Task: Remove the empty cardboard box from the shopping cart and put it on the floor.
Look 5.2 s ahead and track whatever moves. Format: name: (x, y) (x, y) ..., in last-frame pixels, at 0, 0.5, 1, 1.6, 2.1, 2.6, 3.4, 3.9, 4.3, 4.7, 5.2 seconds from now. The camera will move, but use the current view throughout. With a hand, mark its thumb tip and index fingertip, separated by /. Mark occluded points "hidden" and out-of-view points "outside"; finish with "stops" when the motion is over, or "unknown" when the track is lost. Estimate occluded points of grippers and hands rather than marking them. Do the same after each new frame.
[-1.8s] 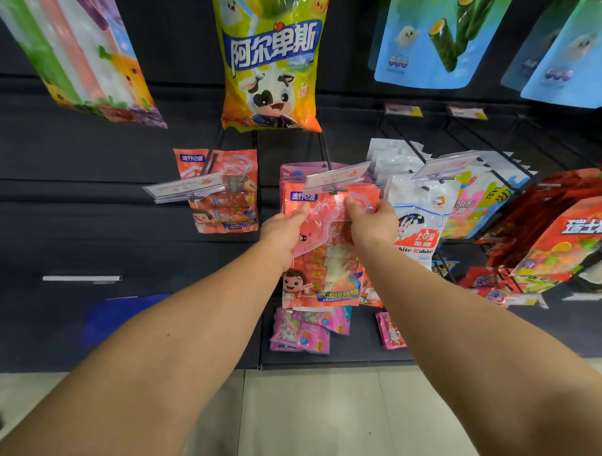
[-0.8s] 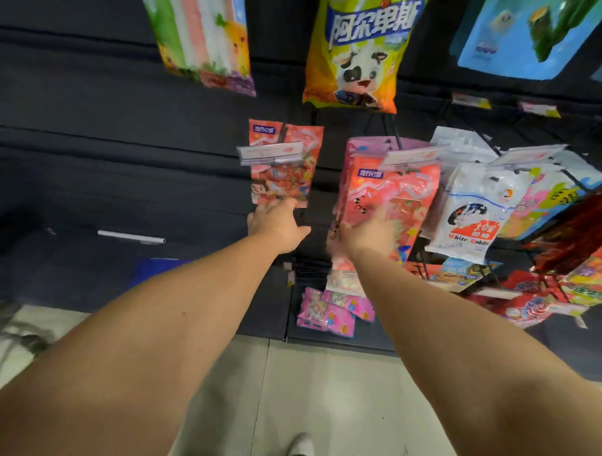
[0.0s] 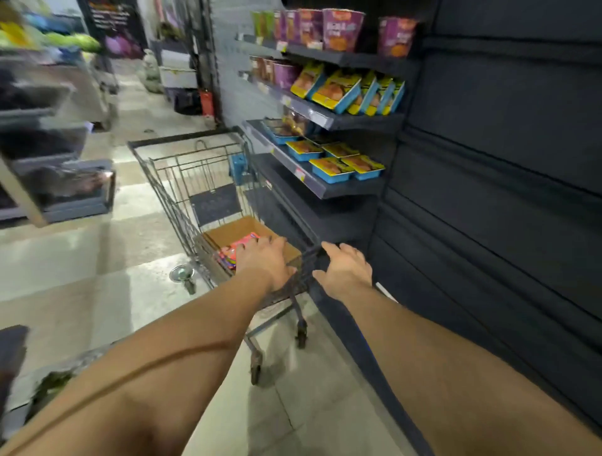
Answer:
bunch of pink candy bags: (236, 251) (236, 251) (236, 251) (236, 251) (246, 249) (254, 240) (338, 210) (539, 411) outside outside outside
left hand: (297, 266)/(282, 242) (249, 210)/(235, 194) (249, 199)/(241, 189) (238, 227)/(230, 231) (245, 245)/(237, 248) (250, 232)/(248, 236) (352, 190)/(351, 198) (600, 355)/outside outside outside outside
right hand: (314, 268)/(325, 239) (269, 205)/(274, 189) (270, 190)/(275, 182) (254, 225)/(262, 226) (251, 242)/(254, 242) (261, 235)/(264, 243) (363, 208)/(364, 211) outside outside unknown

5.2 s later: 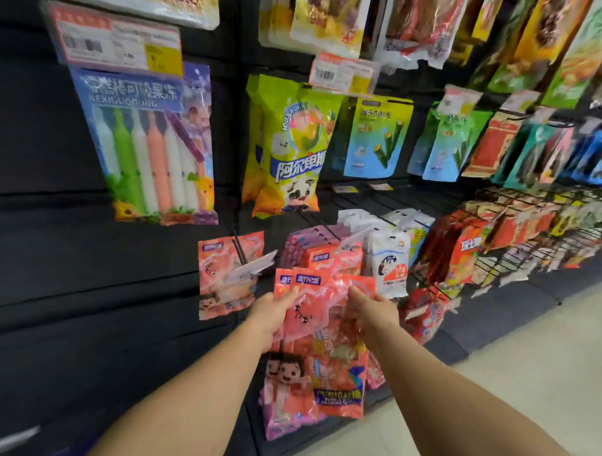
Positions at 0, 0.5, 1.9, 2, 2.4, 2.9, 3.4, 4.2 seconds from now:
bunch of pink candy bags: (318, 343) (336, 321) (335, 319) (343, 312) (347, 296) (342, 294) (339, 288) (339, 288)
left hand: (303, 283)/(299, 295) (281, 287)/(284, 296) (308, 288)/(314, 297) (317, 281)/(323, 292) (330, 267)/(326, 274) (323, 259)/(316, 274) (325, 271)/(311, 281) (329, 293)/(292, 274)
right hand: (346, 285)/(352, 298) (361, 266)/(363, 269) (351, 259)/(345, 273) (350, 265)/(347, 273) (357, 255)/(353, 259) (347, 249)/(348, 255) (349, 258)/(358, 254) (344, 273)/(352, 262)

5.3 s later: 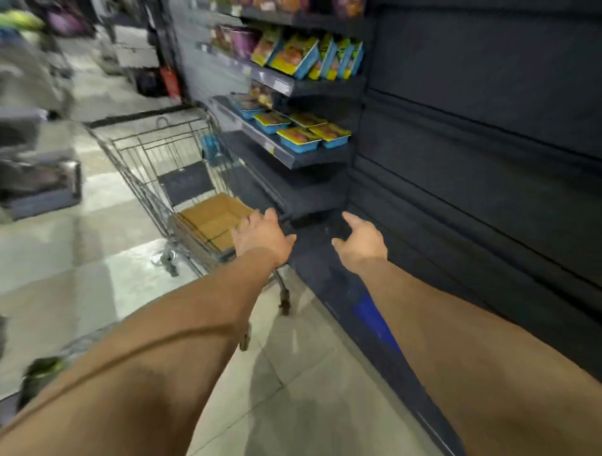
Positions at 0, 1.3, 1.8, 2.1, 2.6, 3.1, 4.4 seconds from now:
open brown cardboard box: (216, 226) (216, 226) (216, 226) (223, 220) (224, 220) (206, 153) outside
left hand: (295, 233)/(270, 214) (207, 198)/(184, 195) (215, 217)/(193, 223) (217, 235)/(200, 241) (214, 231)/(198, 241) (197, 159)/(177, 172) outside
right hand: (335, 236)/(345, 210) (230, 186)/(224, 174) (242, 206)/(240, 195) (253, 218)/(253, 206) (248, 214)/(255, 206) (241, 144)/(242, 141) (24, 133)/(30, 129)

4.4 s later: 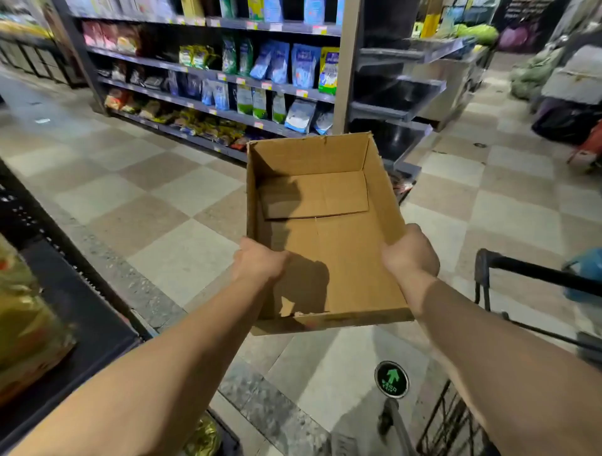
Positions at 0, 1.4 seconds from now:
open brown cardboard box: (322, 230) (152, 184)
left hand: (291, 249)/(254, 244) (131, 181)/(108, 192)
right hand: (389, 241)/(401, 235) (179, 161)/(182, 157)

